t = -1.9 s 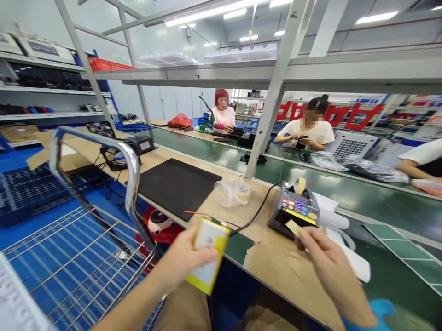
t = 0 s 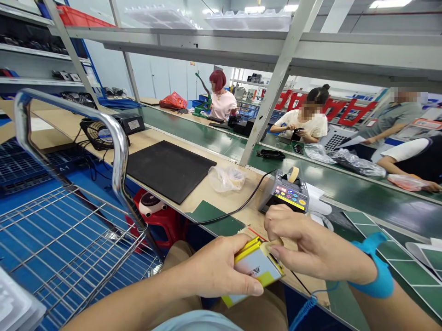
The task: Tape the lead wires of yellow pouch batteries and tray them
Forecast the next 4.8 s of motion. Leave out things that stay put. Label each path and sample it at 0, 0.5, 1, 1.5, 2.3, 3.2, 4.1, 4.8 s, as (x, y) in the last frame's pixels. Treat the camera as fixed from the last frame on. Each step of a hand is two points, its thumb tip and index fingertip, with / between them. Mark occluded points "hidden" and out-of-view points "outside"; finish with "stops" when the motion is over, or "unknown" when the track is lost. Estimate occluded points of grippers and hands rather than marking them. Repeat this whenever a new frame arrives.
yellow pouch battery: (251, 271) (254, 262) (247, 256) (247, 257) (249, 242) (250, 248) (257, 257) (255, 252)
strip of beige tape: (272, 246) (269, 242) (255, 216) (253, 218) (257, 225) (259, 240) (261, 247) (262, 239)
left hand: (261, 295)/(257, 264) (257, 284)/(254, 262) (268, 264)/(260, 236) (266, 264)/(257, 237) (255, 260)/(253, 237) (256, 262)/(256, 246) (259, 277)/(262, 253) (266, 272)/(264, 248)
right hand: (270, 245)/(289, 254) (268, 248)/(268, 236) (275, 253)/(266, 242) (265, 247)/(257, 234) (267, 230)/(268, 215) (266, 243)/(268, 215) (263, 239)/(265, 254) (281, 255)/(271, 247)

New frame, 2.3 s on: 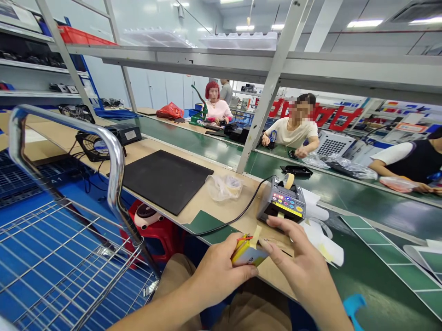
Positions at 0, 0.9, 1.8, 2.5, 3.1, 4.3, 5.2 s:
yellow pouch battery: (249, 254) (251, 260) (258, 270) (255, 264) (257, 267) (260, 272) (258, 275)
strip of beige tape: (256, 235) (259, 251) (261, 258) (262, 250) (264, 268) (266, 267) (262, 259)
left hand: (256, 273)/(252, 248) (257, 275)/(257, 258) (261, 292)/(262, 265) (267, 286)/(264, 259) (255, 265)/(261, 258) (265, 295)/(264, 275) (262, 295)/(259, 269)
right hand: (266, 241)/(266, 225) (266, 255)/(266, 225) (263, 251)/(265, 266) (282, 267)/(271, 259) (279, 275)/(270, 270) (281, 268)/(268, 262) (274, 263)/(264, 261)

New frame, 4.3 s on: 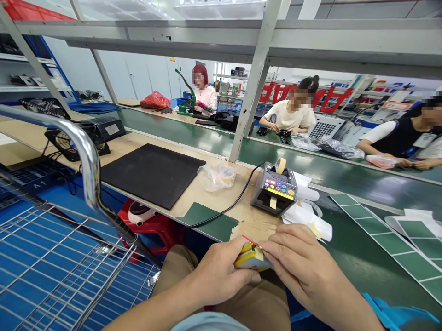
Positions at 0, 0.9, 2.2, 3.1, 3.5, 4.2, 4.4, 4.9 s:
yellow pouch battery: (252, 258) (250, 261) (254, 252) (238, 256) (239, 264) (238, 273) (238, 274) (241, 277)
strip of beige tape: (258, 253) (254, 246) (251, 245) (240, 237) (242, 243) (244, 242) (244, 242) (247, 246)
strip of beige tape: (273, 202) (273, 202) (273, 202) (261, 217) (262, 223) (287, 259) (281, 254) (271, 259)
left hand: (258, 278)/(256, 260) (255, 279)/(252, 254) (252, 264)/(254, 249) (242, 270)/(242, 249) (243, 279)/(244, 255) (250, 287)/(251, 254) (252, 289)/(250, 256) (251, 293)/(247, 267)
right hand: (272, 253)/(259, 248) (265, 249)/(255, 248) (258, 266)/(263, 227) (263, 254)/(260, 232) (260, 247)/(259, 239) (290, 257)/(309, 266) (280, 251)/(302, 261) (273, 263)/(292, 264)

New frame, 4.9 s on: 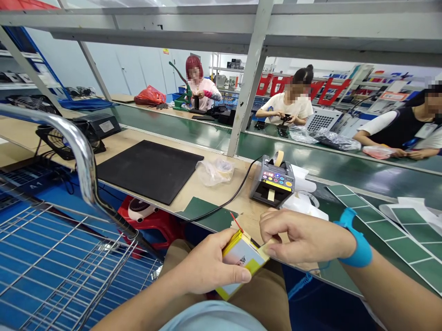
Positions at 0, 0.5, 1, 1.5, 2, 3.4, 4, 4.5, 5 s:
yellow pouch battery: (240, 265) (243, 260) (241, 240) (239, 246) (240, 246) (244, 247) (245, 243) (246, 239) (248, 239)
strip of beige tape: (245, 236) (247, 240) (241, 223) (239, 221) (240, 223) (244, 225) (246, 227) (242, 229) (243, 232)
strip of beige tape: (268, 246) (269, 245) (262, 222) (268, 227) (260, 227) (265, 229) (265, 229) (265, 227) (268, 231)
left hand: (250, 279)/(245, 256) (249, 276)/(250, 253) (249, 253)/(246, 234) (250, 257)/(246, 229) (249, 257)/(245, 236) (252, 259)/(247, 238) (253, 258)/(245, 240) (252, 249)/(248, 236) (253, 247)/(251, 236)
right hand: (270, 250)/(288, 250) (273, 253)/(283, 253) (274, 218)/(264, 206) (275, 215)/(278, 225) (260, 218)/(262, 226) (267, 225)/(268, 229) (266, 231)/(266, 226) (276, 237)/(270, 235) (268, 238)/(259, 226)

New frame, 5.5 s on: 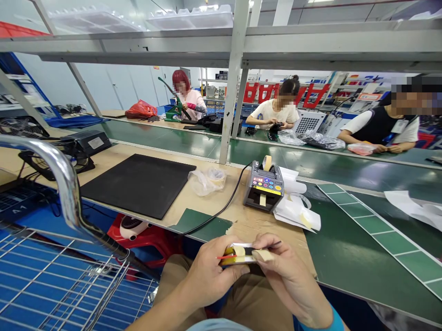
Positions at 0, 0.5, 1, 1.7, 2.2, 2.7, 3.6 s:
strip of beige tape: (239, 251) (234, 243) (236, 244) (243, 261) (246, 266) (242, 245) (238, 266)
strip of beige tape: (262, 256) (257, 247) (256, 240) (256, 255) (260, 262) (259, 250) (257, 262)
left hand: (247, 266)/(245, 255) (245, 263)/(241, 249) (244, 265)/(243, 245) (236, 261)/(243, 249) (242, 264)/(247, 252) (246, 269)/(245, 252) (239, 259)/(243, 251)
right hand: (257, 254)/(259, 249) (257, 250)/(255, 235) (262, 240)/(257, 227) (265, 256)/(260, 261) (268, 255)/(261, 260) (270, 248)/(258, 245) (295, 251)/(291, 233)

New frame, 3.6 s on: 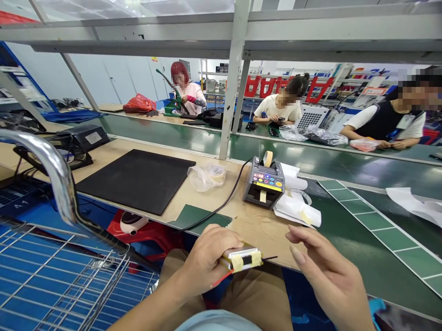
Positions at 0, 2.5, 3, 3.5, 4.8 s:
yellow pouch battery: (242, 259) hidden (385, 238) (385, 238) hidden
yellow pouch battery: hidden hidden hidden (207, 252) (235, 269)
strip of beige tape: (262, 196) (262, 196) (268, 194) hidden (265, 210)

